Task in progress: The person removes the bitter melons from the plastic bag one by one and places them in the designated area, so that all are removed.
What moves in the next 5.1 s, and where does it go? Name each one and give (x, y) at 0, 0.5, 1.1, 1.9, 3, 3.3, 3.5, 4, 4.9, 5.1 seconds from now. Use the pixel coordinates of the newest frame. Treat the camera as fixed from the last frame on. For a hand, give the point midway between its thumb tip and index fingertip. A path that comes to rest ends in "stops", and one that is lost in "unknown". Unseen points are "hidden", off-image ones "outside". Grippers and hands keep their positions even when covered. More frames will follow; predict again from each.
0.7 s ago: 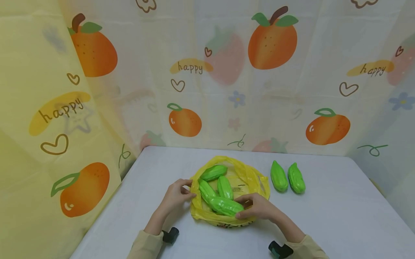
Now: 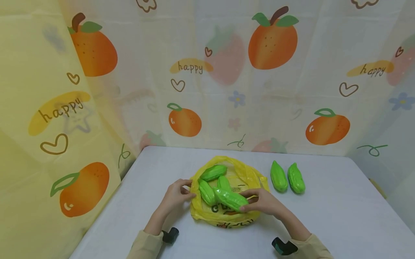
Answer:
green bitter melon: (231, 200) (236, 194) (243, 186) (256, 181) (275, 176) (279, 176) (282, 175) (289, 175) (304, 173) (307, 174)
right hand: (235, 200) (241, 196) (248, 190) (259, 185) (279, 182) (282, 182) (285, 182) (291, 182) (305, 180) (308, 181)

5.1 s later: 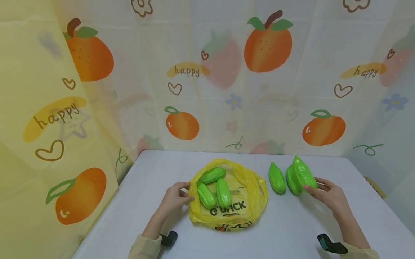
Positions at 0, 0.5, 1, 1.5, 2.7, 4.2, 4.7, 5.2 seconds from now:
green bitter melon: (305, 175) (312, 176) (316, 179) (317, 180) (313, 182) stops
right hand: (306, 182) (313, 184) (316, 186) stops

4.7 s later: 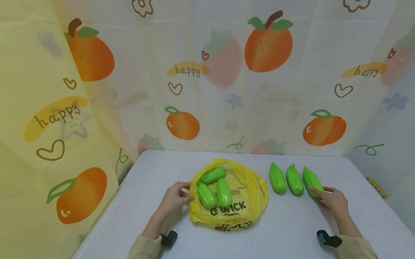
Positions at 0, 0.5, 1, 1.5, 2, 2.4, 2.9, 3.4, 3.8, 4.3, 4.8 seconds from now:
right hand: (314, 187) (314, 187) (322, 186) (323, 179) (308, 175) (293, 173) (278, 172) (265, 171) (254, 174) (241, 178) (231, 184)

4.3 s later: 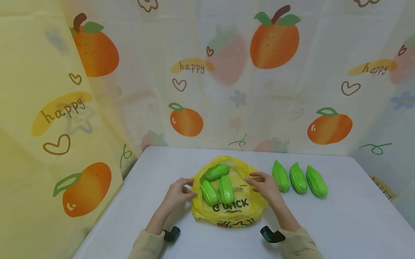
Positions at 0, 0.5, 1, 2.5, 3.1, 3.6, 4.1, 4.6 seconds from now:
green bitter melon: (226, 190) (226, 190) (226, 190) (224, 192) (227, 190) (229, 187) (233, 183) (238, 181)
right hand: (244, 176) (234, 181) (227, 186) (222, 194) (226, 192) (228, 190) (232, 187) (237, 184)

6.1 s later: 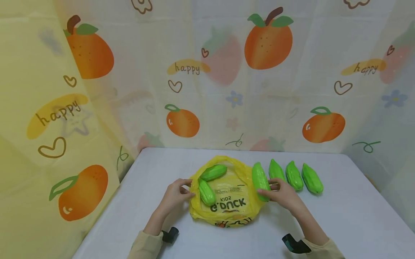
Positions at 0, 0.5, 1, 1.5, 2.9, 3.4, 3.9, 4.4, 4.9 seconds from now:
green bitter melon: (261, 182) (272, 185) (281, 191) (286, 199) (287, 208) stops
right hand: (259, 186) (270, 189) (278, 193) (283, 199) (283, 210) stops

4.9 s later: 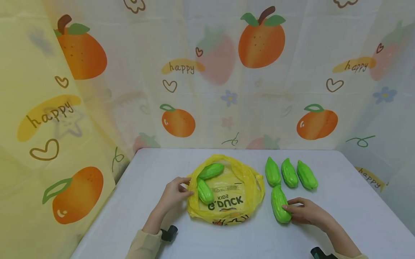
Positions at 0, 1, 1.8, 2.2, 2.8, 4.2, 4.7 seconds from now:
right hand: (281, 204) (286, 186) (261, 173) (244, 170) (222, 172) (202, 190) (201, 192)

